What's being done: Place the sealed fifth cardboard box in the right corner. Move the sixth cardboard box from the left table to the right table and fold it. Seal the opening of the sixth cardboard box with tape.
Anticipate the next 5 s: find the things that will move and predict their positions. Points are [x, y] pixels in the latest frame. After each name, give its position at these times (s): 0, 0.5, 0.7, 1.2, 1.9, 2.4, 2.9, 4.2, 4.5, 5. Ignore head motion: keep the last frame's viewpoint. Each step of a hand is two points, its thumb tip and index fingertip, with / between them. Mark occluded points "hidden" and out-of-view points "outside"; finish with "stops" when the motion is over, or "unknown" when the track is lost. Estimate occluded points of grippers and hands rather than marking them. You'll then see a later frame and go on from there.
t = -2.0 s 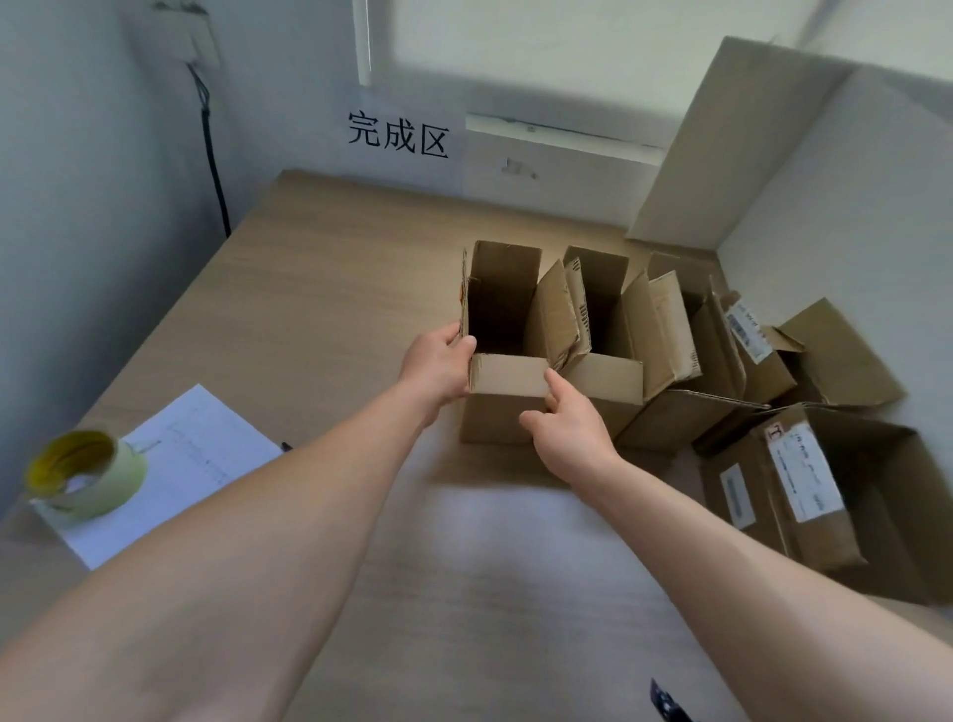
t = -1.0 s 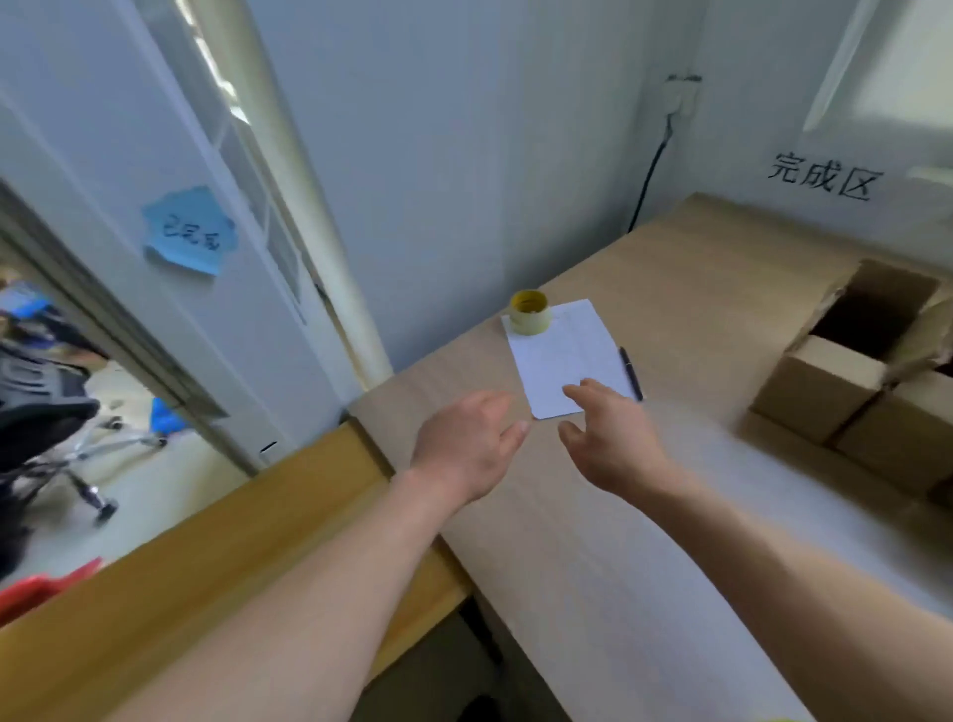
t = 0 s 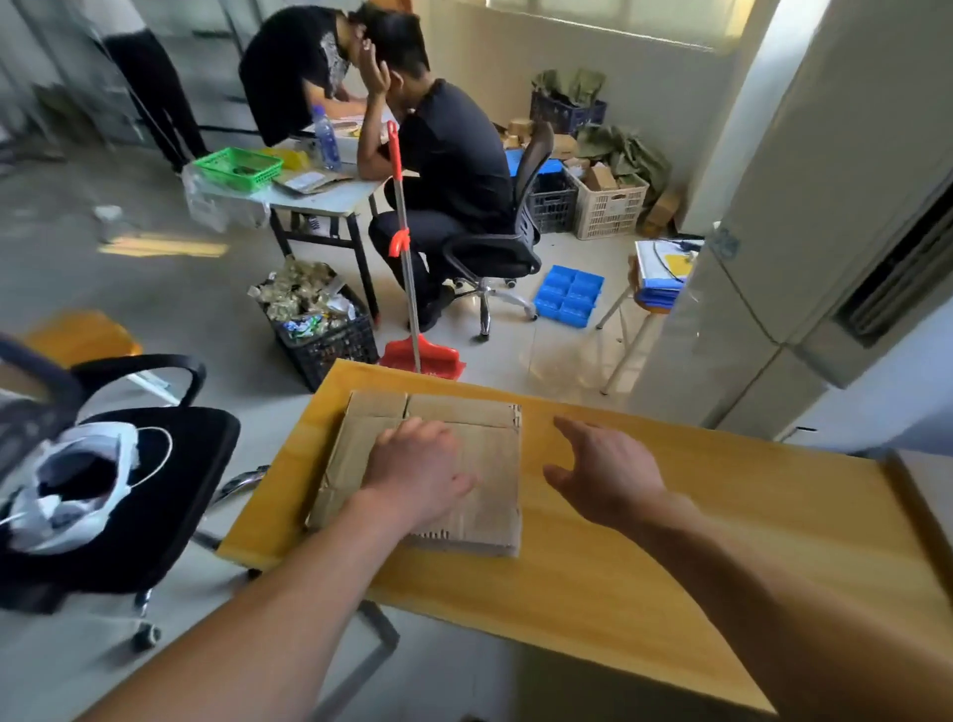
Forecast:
cardboard box with torn white label: [447, 469] [447, 469] [447, 469] [423, 465] [636, 399] [756, 537] [770, 520] outside outside outside
left hand: [483, 469]/[460, 440] [384, 533]/[366, 456] [376, 553]/[367, 470] [365, 541]/[351, 469] [522, 334]/[531, 323] [701, 518]/[690, 477] [684, 523]/[696, 491] outside outside outside
right hand: [543, 465]/[551, 415] [465, 543]/[477, 450] [464, 547]/[471, 467] [473, 546]/[478, 468] [739, 319]/[727, 329] [828, 513]/[819, 484] [858, 474]/[839, 477] outside outside outside

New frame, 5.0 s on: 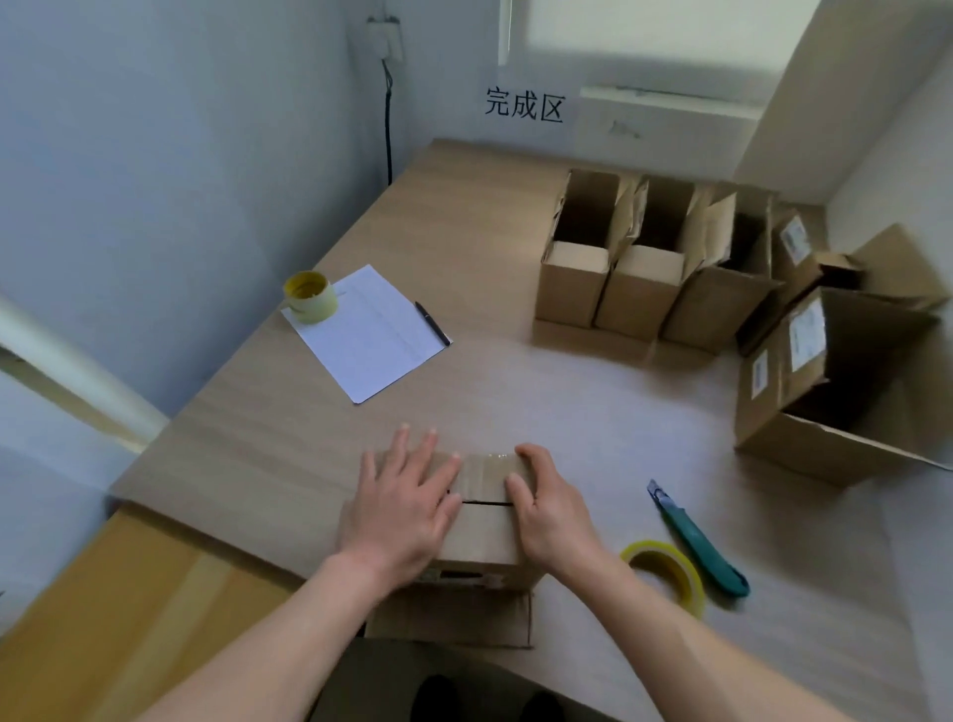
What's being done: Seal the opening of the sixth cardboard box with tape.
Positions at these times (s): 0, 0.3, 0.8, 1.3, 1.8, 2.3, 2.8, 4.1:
cardboard box with torn white label: [469, 533] [471, 528] [475, 518] [451, 541] stops
narrow yellow tape roll: [663, 581] [663, 581] [633, 515] [490, 486] [487, 491] [482, 489] [455, 489] [433, 469]
left hand: [458, 498]/[456, 464] [464, 504]/[460, 480] [466, 486]/[466, 470] [443, 432]/[463, 415] [468, 449]/[483, 439] [448, 444]/[447, 451] [420, 466]/[420, 459] [335, 468]/[339, 446]
right hand: [510, 474]/[516, 449] [579, 493]/[582, 460] [628, 523]/[619, 528] [509, 481]/[486, 472] [503, 479]/[473, 470] [492, 478]/[486, 489] [458, 480]/[456, 489] [449, 476]/[452, 459]

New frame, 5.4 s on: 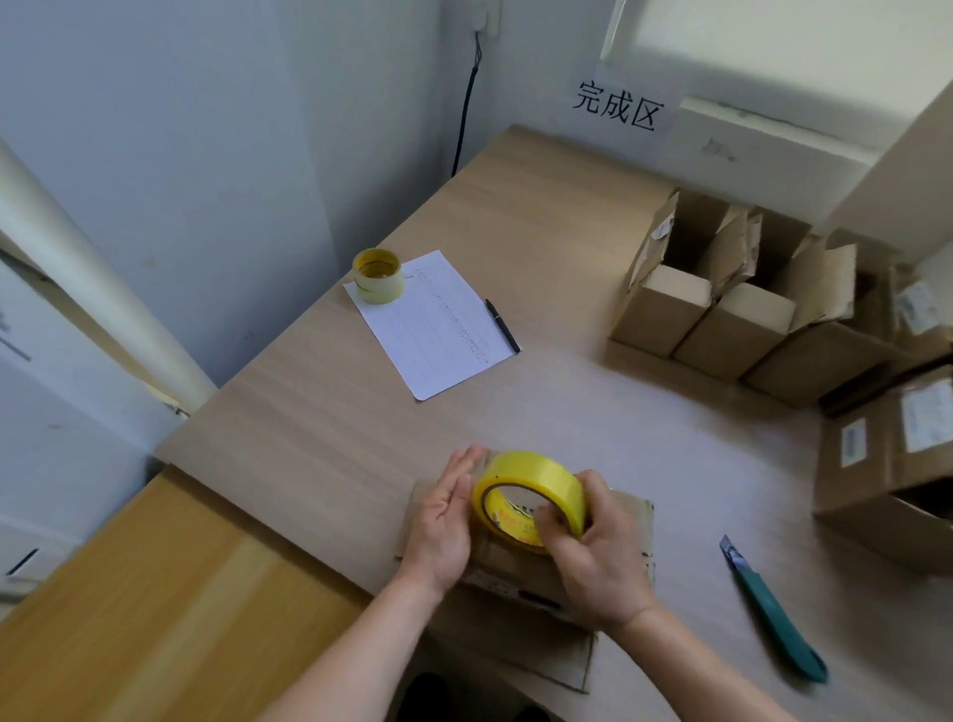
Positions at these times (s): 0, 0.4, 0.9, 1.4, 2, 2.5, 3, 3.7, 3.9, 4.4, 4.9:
cardboard box with torn white label: [524, 563] [553, 556] [553, 552] [546, 547] [564, 512] [647, 481] [668, 464] [674, 457] stops
narrow yellow tape roll: [529, 500] [680, 545] [682, 584] [662, 599] [658, 635] [625, 625] [609, 600] [607, 596] [605, 593] [606, 601] [607, 605]
green utility knife: [774, 612] [774, 612] [774, 612] [774, 612] [774, 612] [774, 612] [774, 612] [765, 605] [817, 603] [712, 597] [710, 614]
left hand: [471, 475]/[487, 451] [476, 478]/[490, 450] [478, 480]/[487, 451] [470, 459]/[462, 440] [563, 482]/[535, 421] [663, 470]/[660, 438] [621, 578]/[605, 540] [629, 536]/[625, 534] [630, 538]/[630, 527] [622, 546]/[626, 561] [639, 542]/[617, 576]
right hand: [536, 511]/[556, 504] [669, 519]/[701, 539] [658, 553]/[684, 575] [626, 541]/[624, 482] [624, 543]/[648, 513] [651, 529]/[665, 475] [666, 486]/[684, 446] [767, 650]/[783, 610] [811, 638]/[811, 607] [717, 618]/[711, 585] [713, 638]/[711, 610]

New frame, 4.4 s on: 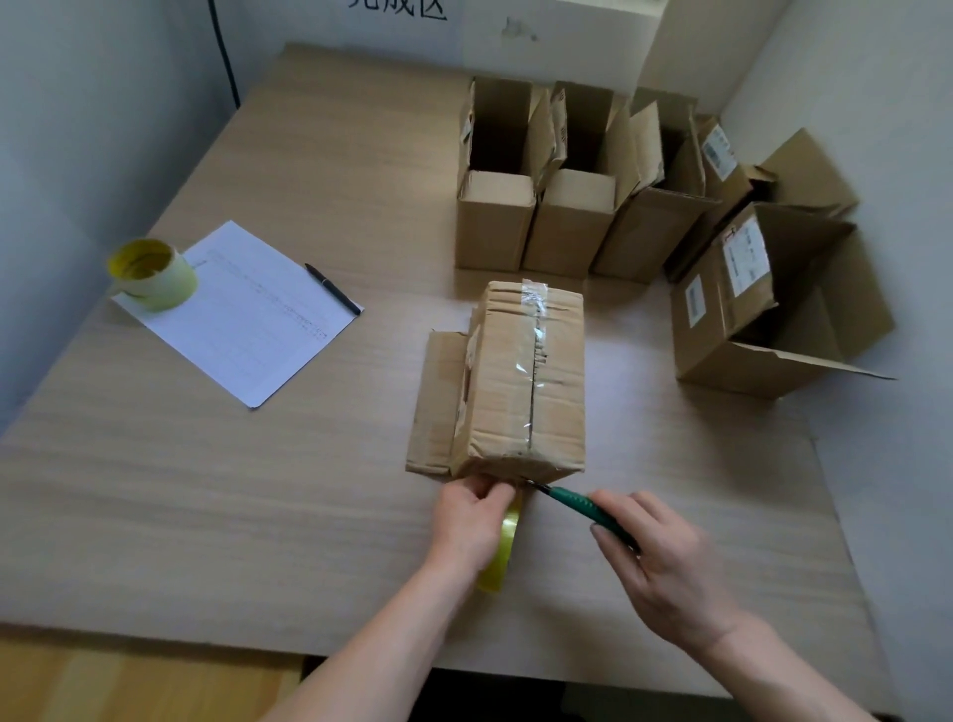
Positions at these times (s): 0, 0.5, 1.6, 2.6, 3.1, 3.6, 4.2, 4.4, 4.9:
cardboard box with torn white label: [514, 384] [514, 384] [501, 368] [509, 380] [535, 366] stops
narrow yellow tape roll: [502, 546] [501, 552] [469, 557] [454, 479] [565, 531] [613, 517] [646, 518] [648, 516] [684, 486]
green utility knife: [587, 511] [597, 519] [708, 578] stops
left hand: [506, 485]/[511, 499] [518, 475]/[503, 520] [481, 521]/[489, 525] [481, 492]/[492, 497] [566, 471]/[577, 468] [590, 451]/[612, 443] [644, 465]/[637, 455] [615, 456]/[626, 468] [514, 442]/[527, 468]
right hand: [597, 527]/[587, 496] [606, 539]/[599, 513] [489, 455]/[496, 394] [477, 296]/[499, 253] [599, 537]/[621, 435] [605, 472]/[583, 442] [610, 461]/[628, 475] [619, 469]/[623, 466] [650, 493]/[629, 417]

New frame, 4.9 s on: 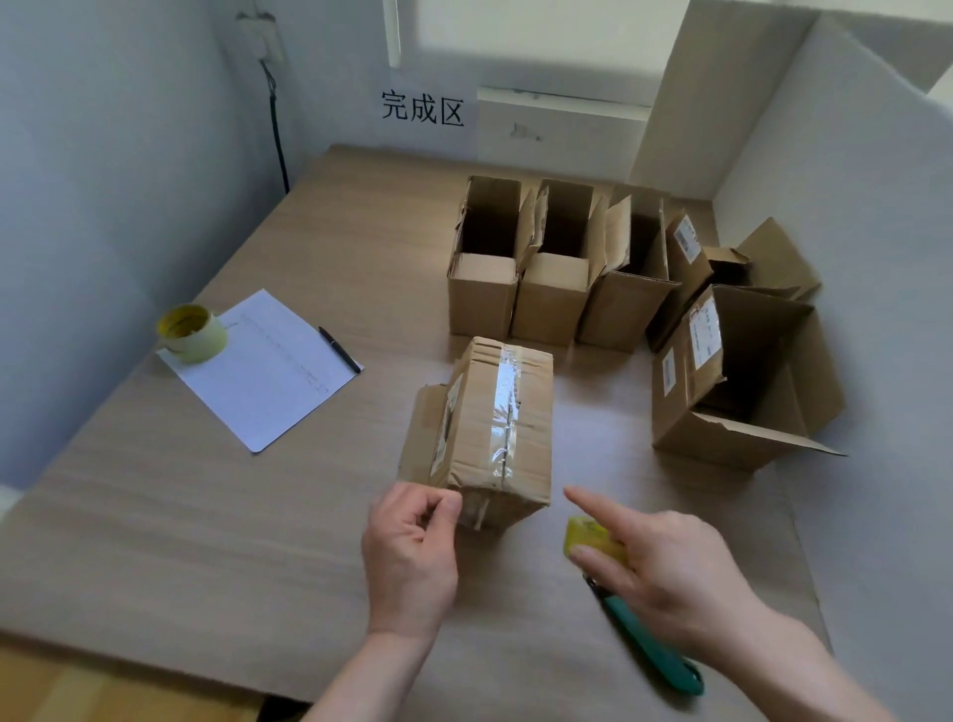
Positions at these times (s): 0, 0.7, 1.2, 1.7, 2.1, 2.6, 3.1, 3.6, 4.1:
cardboard box with torn white label: [488, 432] [488, 432] [473, 420] [478, 425] [470, 428] [467, 458] [465, 464] [448, 479] [448, 479]
narrow yellow tape roll: [597, 543] [569, 488] [555, 481] [541, 497] [544, 506] [548, 517] [563, 533] [564, 463] [568, 498]
left hand: [453, 494]/[459, 518] [442, 471]/[443, 478] [490, 491]/[493, 443] [484, 485]/[497, 454] [455, 499]/[473, 474] [454, 534]/[473, 505] [510, 549]/[539, 477] [542, 513]/[544, 481] [522, 495]/[539, 483]
right hand: [567, 549]/[555, 476] [528, 505]/[527, 461] [514, 512]/[512, 465] [521, 519]/[510, 456] [522, 531]/[503, 470] [525, 536]/[507, 506] [561, 564]/[552, 531] [529, 489]/[544, 467] [587, 494]/[583, 465]

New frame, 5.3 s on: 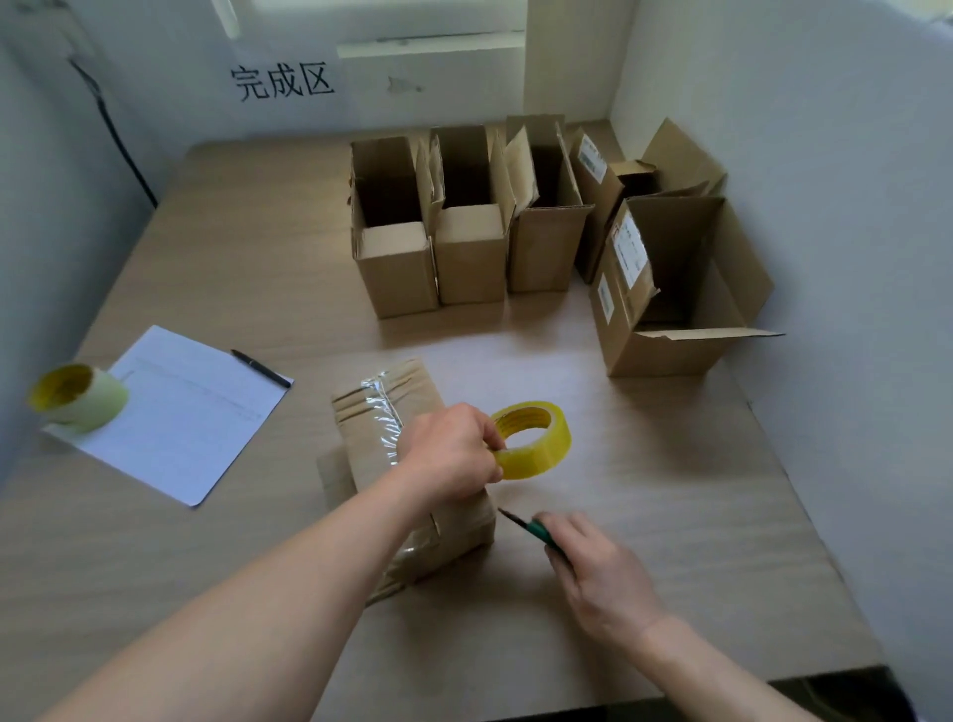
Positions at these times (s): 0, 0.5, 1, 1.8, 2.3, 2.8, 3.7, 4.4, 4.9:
cardboard box with torn white label: [405, 473] [405, 473] [405, 473] [405, 473] [404, 471] [409, 456] [406, 416] [417, 410] [377, 429]
narrow yellow tape roll: [529, 439] [531, 438] [531, 438] [510, 471] [513, 379] [544, 384] [548, 380] [523, 376] [503, 429]
green utility knife: [545, 536] [557, 534] [598, 534] [637, 550] stops
left hand: [506, 465]/[501, 449] [508, 468]/[503, 452] [506, 469]/[501, 451] [502, 474]/[482, 449] [481, 483]/[484, 456] [488, 498]/[432, 428] [523, 420]/[455, 398] [414, 460]/[421, 438] [478, 437]/[472, 408]
right hand: [547, 547]/[531, 518] [557, 550]/[538, 521] [598, 553]/[597, 508] [498, 480]/[479, 476] [514, 403]/[519, 406] [546, 397]/[542, 403] [555, 393]/[544, 397] [527, 387]/[518, 394] [476, 430]/[474, 425]

